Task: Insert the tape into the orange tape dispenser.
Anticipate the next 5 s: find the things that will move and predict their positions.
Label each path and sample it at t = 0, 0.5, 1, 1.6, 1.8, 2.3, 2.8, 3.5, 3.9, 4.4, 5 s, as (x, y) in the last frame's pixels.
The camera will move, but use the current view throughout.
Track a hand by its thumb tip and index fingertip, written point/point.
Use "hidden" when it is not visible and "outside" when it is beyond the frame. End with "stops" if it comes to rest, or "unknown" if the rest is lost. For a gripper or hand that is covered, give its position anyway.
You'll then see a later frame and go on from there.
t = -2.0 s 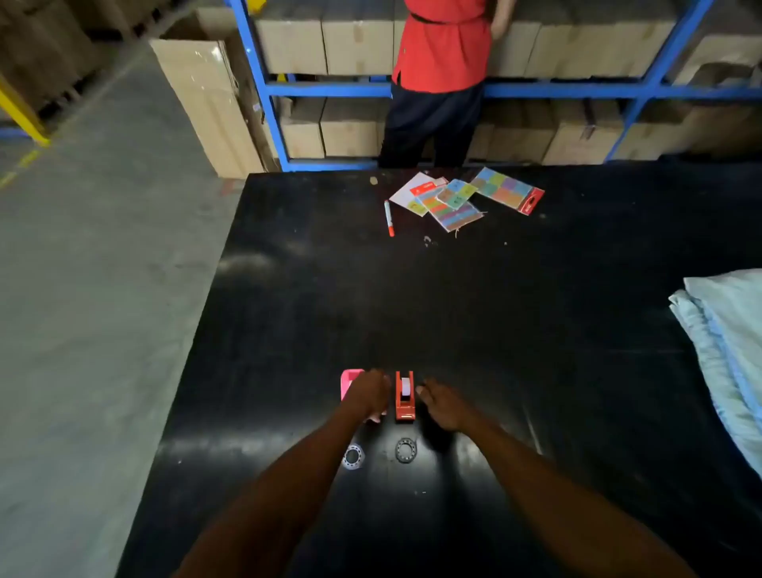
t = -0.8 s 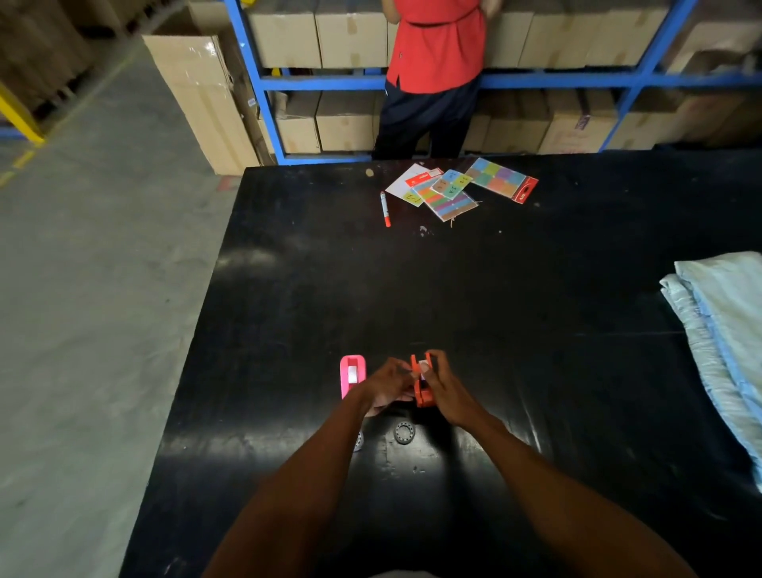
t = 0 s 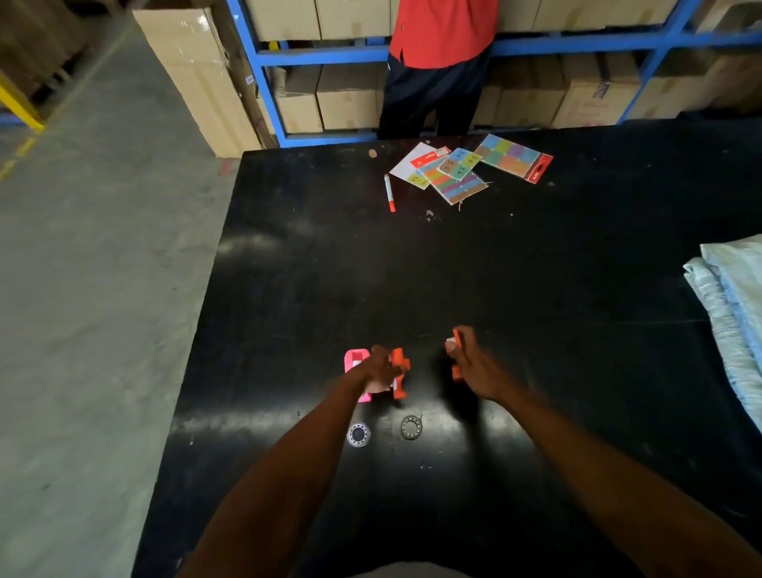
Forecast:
orange tape dispenser body with spindle: (457, 355) (449, 373) (447, 377) (453, 387) (455, 393) (470, 395) (477, 391) (458, 390) (467, 405) (455, 402) (453, 399)
small whitish tape core: (451, 346) (443, 359) (444, 364) (450, 375) (451, 380) (439, 383) (450, 422) stops
small clear tape roll: (411, 427) (411, 427) (411, 427) (411, 427) (411, 427) (411, 427) (412, 426) (414, 425) (419, 410) (429, 383) (442, 378)
left hand: (403, 368)/(397, 370) (404, 378)/(383, 355) (402, 376)/(383, 358) (440, 380)/(451, 378) (450, 382)/(453, 381) (440, 385)/(438, 383) (460, 427)/(449, 417) (432, 434)/(413, 411) (431, 423)/(416, 398) (440, 393)/(430, 384) (438, 389)/(435, 375)
right hand: (448, 341)/(452, 338) (447, 350)/(443, 347) (454, 355)/(443, 348) (461, 369)/(449, 357) (461, 375)/(450, 362) (479, 378)/(468, 363) (484, 375)/(477, 362) (466, 373)/(455, 362) (474, 387)/(463, 375) (459, 384)/(453, 371) (458, 375)/(448, 370)

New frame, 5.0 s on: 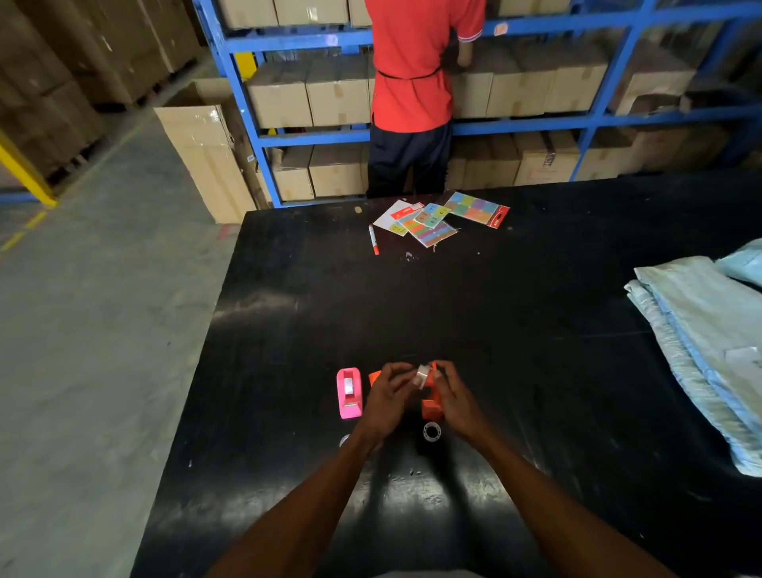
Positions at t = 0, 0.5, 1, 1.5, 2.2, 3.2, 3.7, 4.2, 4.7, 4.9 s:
orange tape dispenser body with spindle: (432, 393) (427, 390) (434, 390) (430, 388) (427, 370) (413, 379) (402, 376) (402, 378) (391, 375) (383, 380)
orange tape dispenser side cover: (374, 378) (378, 381) (381, 385) (387, 373) (411, 366) (398, 380) (388, 378) (390, 380) (377, 380) (368, 385)
small clear tape roll: (421, 377) (421, 375) (429, 376) (425, 376) (425, 358) (409, 366) (397, 362) (399, 364) (384, 363) (377, 367)
left hand: (418, 383)/(415, 373) (421, 388)/(417, 366) (382, 393)/(386, 383) (385, 381)/(375, 373) (411, 370)/(413, 357) (402, 370)/(398, 357) (389, 368)/(389, 354) (393, 371)/(395, 359) (381, 369)/(383, 356) (374, 373)/(377, 363)
right hand: (435, 371)/(427, 369) (428, 367)/(416, 365) (438, 370)/(426, 366) (432, 370)/(422, 366) (430, 349)/(421, 348) (416, 358)/(405, 351) (403, 351)/(391, 349) (406, 354)/(397, 350) (402, 350)/(391, 334) (394, 365)/(379, 343)

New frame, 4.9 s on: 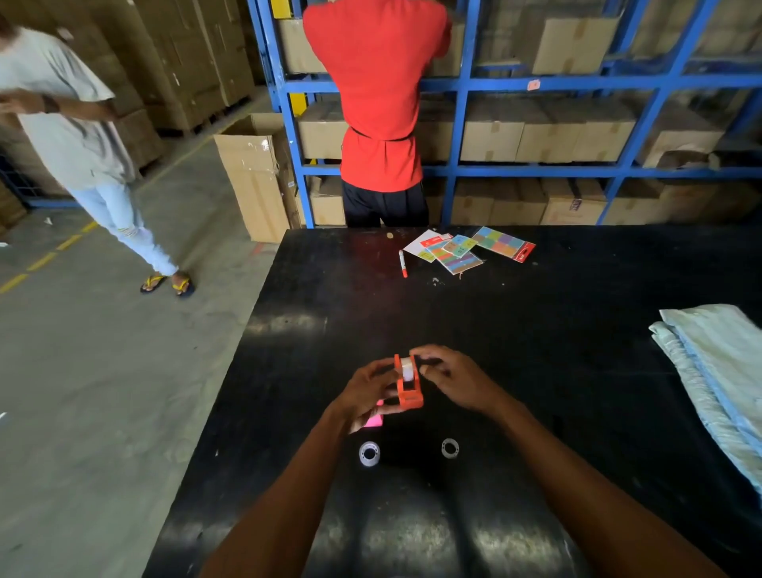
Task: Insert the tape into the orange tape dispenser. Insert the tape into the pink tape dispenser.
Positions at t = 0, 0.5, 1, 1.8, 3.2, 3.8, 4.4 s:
orange tape dispenser body with spindle: (412, 383) (409, 382) (408, 379) (404, 366) (421, 403) (421, 406) (424, 392)
orange tape dispenser side cover: (400, 383) (398, 379) (396, 375) (394, 366) (412, 407) (412, 410) (416, 394)
small clear tape roll: (407, 369) (408, 365) (404, 364) (402, 357) (418, 390) (418, 393) hidden
left hand: (404, 375)/(407, 367) (395, 364)/(415, 379) (394, 362)/(409, 371) (393, 363)/(406, 371) (411, 403)/(419, 405) (408, 407)/(416, 399) (353, 423)/(349, 386)
right hand: (423, 370)/(410, 349) (411, 364)/(406, 358) (409, 356)/(409, 357) (404, 394)/(402, 389) (425, 396)/(419, 393) (428, 403)/(423, 400) (391, 397)/(391, 398)

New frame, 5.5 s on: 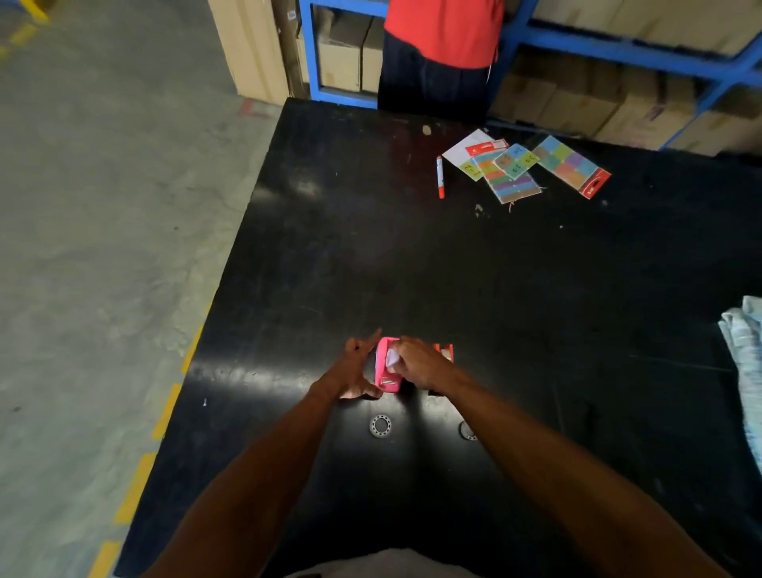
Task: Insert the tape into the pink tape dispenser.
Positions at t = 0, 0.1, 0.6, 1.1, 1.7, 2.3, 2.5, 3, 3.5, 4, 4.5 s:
small whitish tape core: (392, 358) (396, 361) (405, 378) (405, 393) (416, 423) (418, 429) (419, 431) stops
small clear tape roll: (381, 425) (381, 425) (381, 425) (381, 425) (381, 425) (381, 425) (379, 427) (385, 394) (391, 395) stops
small clear dispenser spindle: hidden hidden (400, 379) (397, 391) (375, 396) (360, 399) (357, 399) (374, 399) (383, 400) stops
left hand: (377, 396)/(376, 332) (360, 386)/(368, 331) (401, 384)/(402, 381) (396, 398)/(395, 392) (375, 402)/(378, 399) (360, 401)/(359, 399) (358, 401)/(355, 398) (370, 401)/(373, 399) (380, 400)/(385, 397) (378, 403)/(384, 400) (383, 401)/(389, 397)
right hand: (393, 366)/(395, 354) (397, 368)/(399, 354) (399, 380)/(407, 386) (398, 396)/(410, 403) (413, 431)/(420, 405) (389, 446)/(395, 407) (379, 436)/(375, 415) (380, 413)/(380, 388) (386, 421)/(389, 377) (389, 403)/(379, 391) (389, 410)/(387, 379)

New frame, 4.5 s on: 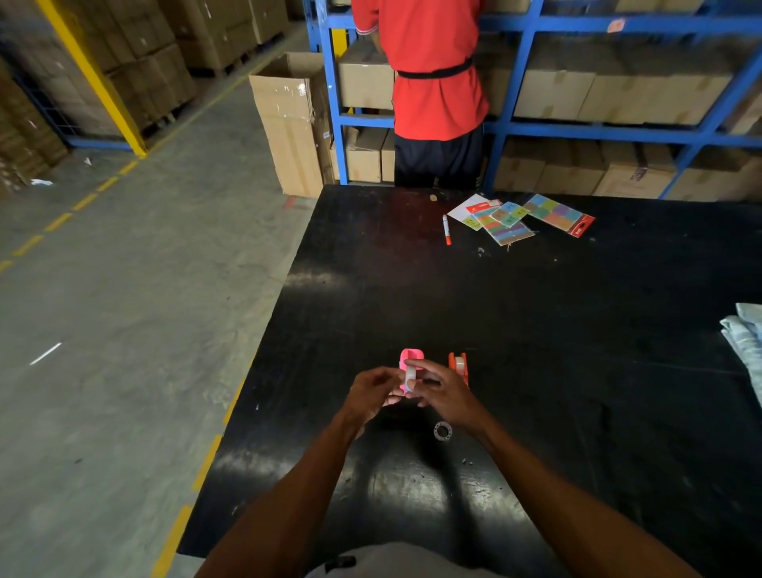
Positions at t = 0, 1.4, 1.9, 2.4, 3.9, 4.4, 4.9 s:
small clear tape roll: (410, 379) (411, 375) (415, 377) (417, 363) stops
small clear dispenser spindle: (405, 381) (410, 377) (414, 379) (415, 363) hidden hidden hidden
left hand: (402, 377)/(408, 377) (408, 378)/(411, 375) (407, 382)/(409, 378) (393, 383)/(396, 378) (407, 378)/(403, 354) stops
right hand: (408, 383)/(405, 361) (408, 382)/(420, 379) (412, 385)/(424, 369) (417, 372)/(416, 355) (414, 363)/(414, 364) (412, 390)/(411, 389) (411, 386)/(408, 389)

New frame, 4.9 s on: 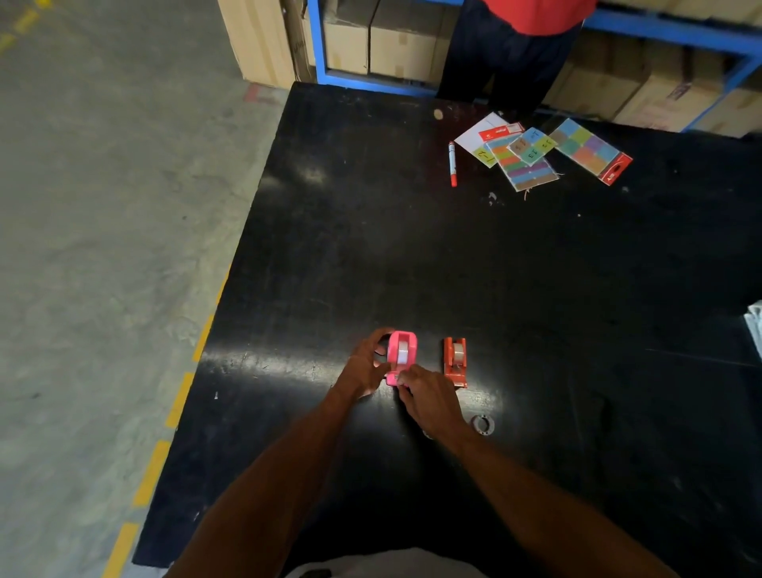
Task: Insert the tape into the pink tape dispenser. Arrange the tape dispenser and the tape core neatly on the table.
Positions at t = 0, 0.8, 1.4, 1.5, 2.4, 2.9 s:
small whitish tape core: (482, 424) (481, 428) (480, 431) (472, 434) (353, 352) (363, 348)
small whitish tape core: (433, 430) (433, 430) (438, 438) (434, 440) (322, 359) (339, 343)
left hand: (396, 369)/(391, 336) (403, 392)/(400, 365) (437, 447)/(444, 432) (436, 443)/(439, 433) (319, 371)/(324, 349) (341, 347)/(343, 336)
right hand: (401, 382)/(397, 382) (461, 417)/(460, 419) (482, 451)/(485, 423) (473, 448)/(475, 428) (353, 360)/(359, 347) (370, 358)/(371, 332)

